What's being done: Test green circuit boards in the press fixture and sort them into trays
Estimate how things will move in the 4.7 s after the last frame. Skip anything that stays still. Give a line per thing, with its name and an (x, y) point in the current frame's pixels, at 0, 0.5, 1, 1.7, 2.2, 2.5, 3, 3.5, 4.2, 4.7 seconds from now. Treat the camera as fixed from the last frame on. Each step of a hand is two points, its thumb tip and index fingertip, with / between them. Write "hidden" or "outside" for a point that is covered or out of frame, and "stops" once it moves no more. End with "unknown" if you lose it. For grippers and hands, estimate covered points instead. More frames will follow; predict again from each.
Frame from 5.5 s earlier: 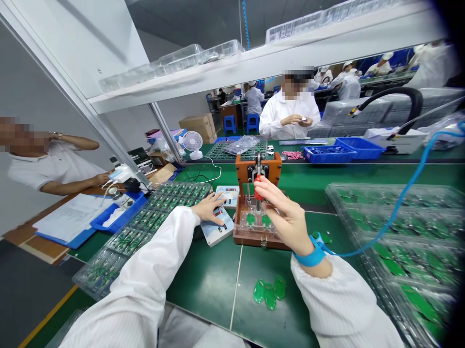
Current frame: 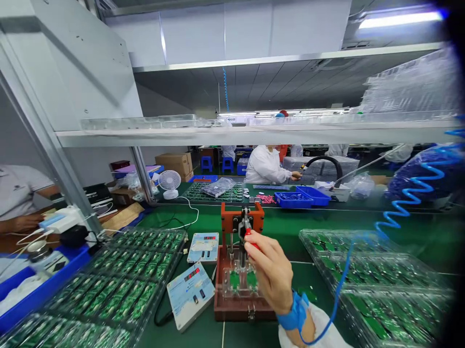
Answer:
red-handled press lever: (250, 242) (242, 186) stops
green oval circuit board: (234, 280) (234, 280) (234, 280) (238, 321) (360, 284) (356, 265) (350, 255) hidden hidden hidden
green oval circuit board: (251, 280) (251, 280) (251, 280) (257, 327) (360, 284) (356, 265) (350, 255) hidden hidden hidden
green oval circuit board: hidden outside outside outside outside outside outside outside outside (235, 279)
green oval circuit board: hidden outside outside outside outside outside outside outside outside (259, 282)
right hand: (254, 253)/(244, 242) (242, 177)/(235, 184) (276, 238)/(273, 232) (261, 314)/(258, 310) (354, 297)/(349, 294) (348, 255)/(352, 256) (340, 251)/(344, 249) outside outside (259, 290)/(255, 281)

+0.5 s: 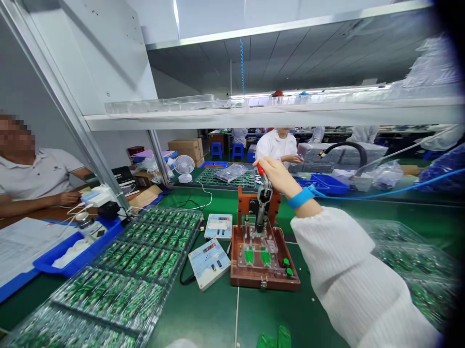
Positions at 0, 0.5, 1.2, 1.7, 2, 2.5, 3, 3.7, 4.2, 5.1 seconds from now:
green oval circuit board: (249, 256) (249, 256) (254, 286) (378, 266) (373, 251) (367, 241) hidden hidden hidden hidden
green oval circuit board: (265, 257) (265, 257) (272, 292) (378, 266) (373, 251) (367, 241) hidden hidden hidden hidden
green oval circuit board: (263, 343) (263, 343) (263, 343) (263, 343) (263, 343) (263, 343) (263, 343) (252, 337) (250, 253) (250, 255)
green oval circuit board: (284, 337) (284, 337) (284, 337) (284, 337) (284, 337) (284, 337) (284, 337) (292, 329) (273, 257) (266, 257)
right hand: (261, 160)/(253, 167) (292, 220)/(289, 215) (275, 283)/(272, 279) (369, 277)/(364, 274) (365, 241)/(369, 243) (356, 237)/(360, 236) outside/(318, 345) (295, 339)/(287, 325) (273, 264)/(269, 257) (269, 262)/(265, 258)

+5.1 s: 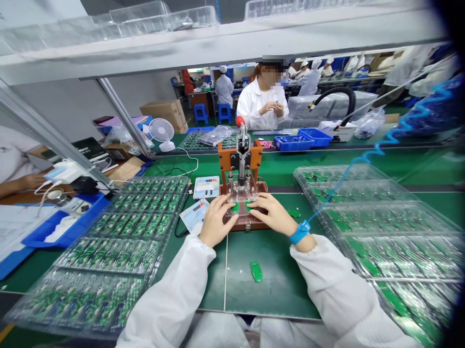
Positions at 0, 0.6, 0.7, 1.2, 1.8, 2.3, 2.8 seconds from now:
red-handled press lever: (240, 122) (240, 121) (241, 111) (243, 170) (245, 173) stops
left hand: (235, 215)/(235, 207) (251, 244)/(257, 237) (250, 243)/(257, 238) (250, 242)/(258, 239) (252, 244)/(258, 240) (221, 212)/(218, 201) (211, 221)/(210, 194)
right hand: (252, 211)/(248, 209) (241, 101)/(238, 117) (238, 94)/(232, 106) (250, 181)/(237, 166) (251, 189)/(242, 175) stops

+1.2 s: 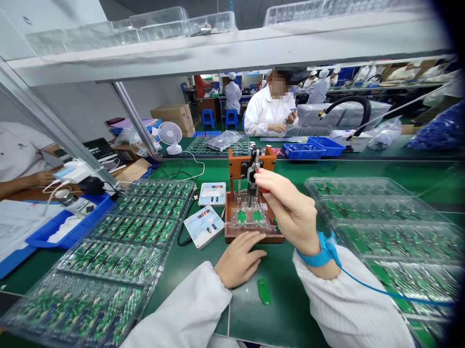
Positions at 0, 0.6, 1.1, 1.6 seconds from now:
left hand: (258, 257)/(267, 254) (260, 259)/(267, 255) (228, 221)/(225, 208) (216, 229)/(216, 200)
right hand: (266, 193)/(254, 177) (265, 201)/(258, 187) stops

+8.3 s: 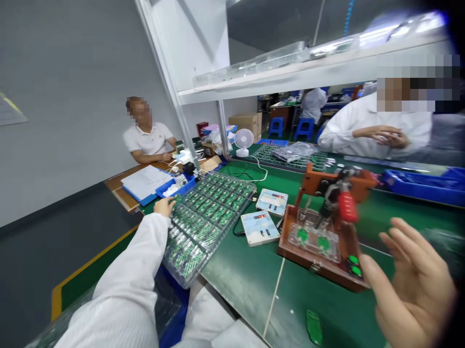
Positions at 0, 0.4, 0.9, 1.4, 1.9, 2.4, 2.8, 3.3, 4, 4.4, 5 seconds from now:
red-handled press lever: (347, 207) (347, 207) (347, 207) (347, 207) (347, 207) (368, 194) (350, 144) stops
green oval circuit board: (302, 235) (302, 235) (302, 235) (302, 235) (302, 235) (302, 235) (302, 235) (303, 232) (311, 303) outside outside
green oval circuit board: (323, 244) (323, 244) (323, 244) (323, 244) (323, 244) (323, 244) (323, 244) (324, 241) (329, 314) outside outside
green oval circuit board: (172, 202) (290, 293) (295, 297) (301, 301) (300, 288) (300, 288) (300, 288) (300, 288) hidden hidden hidden
green oval circuit board: (172, 202) (301, 297) (313, 298) (323, 299) (329, 296) stops
bunch of green circuit boards: (172, 202) (292, 296) (293, 300) (295, 304) (292, 299) stops
left hand: (176, 202)/(175, 200) (288, 292)/(297, 289) (300, 285)/(303, 292) (314, 284)/(302, 283) (297, 260)/(279, 268) (295, 262)/(284, 270) (299, 265)/(286, 275) (301, 234)/(301, 225) (321, 308)/(309, 294) (305, 299)/(311, 299) (303, 297)/(308, 296)

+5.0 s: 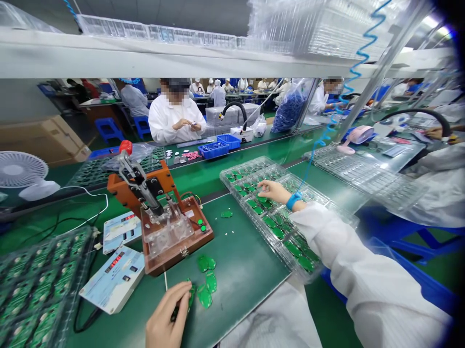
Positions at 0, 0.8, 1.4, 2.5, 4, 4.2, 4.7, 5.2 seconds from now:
red-handled press lever: (126, 148) (126, 148) (126, 148) (126, 148) (119, 212) (132, 215) (138, 213) (141, 214)
green oval circuit board: hidden (181, 295) (180, 303) (158, 248) (150, 248) stops
green oval circuit board: (203, 263) (204, 266) (200, 271) (174, 237) (167, 238) stops
left hand: (185, 298)/(189, 291) (168, 309)/(184, 299) (176, 305)/(187, 289) (163, 247)/(165, 244) (184, 280)/(190, 270) (185, 280)/(190, 270) (185, 279)/(191, 270) (148, 260)/(150, 251)
right hand: (256, 190)/(259, 188) (207, 272)/(201, 265) (203, 277)/(194, 267) (185, 231)/(178, 217) (137, 217)/(96, 207) (151, 226)/(117, 221) (158, 227)/(129, 221) (159, 227)/(133, 221)

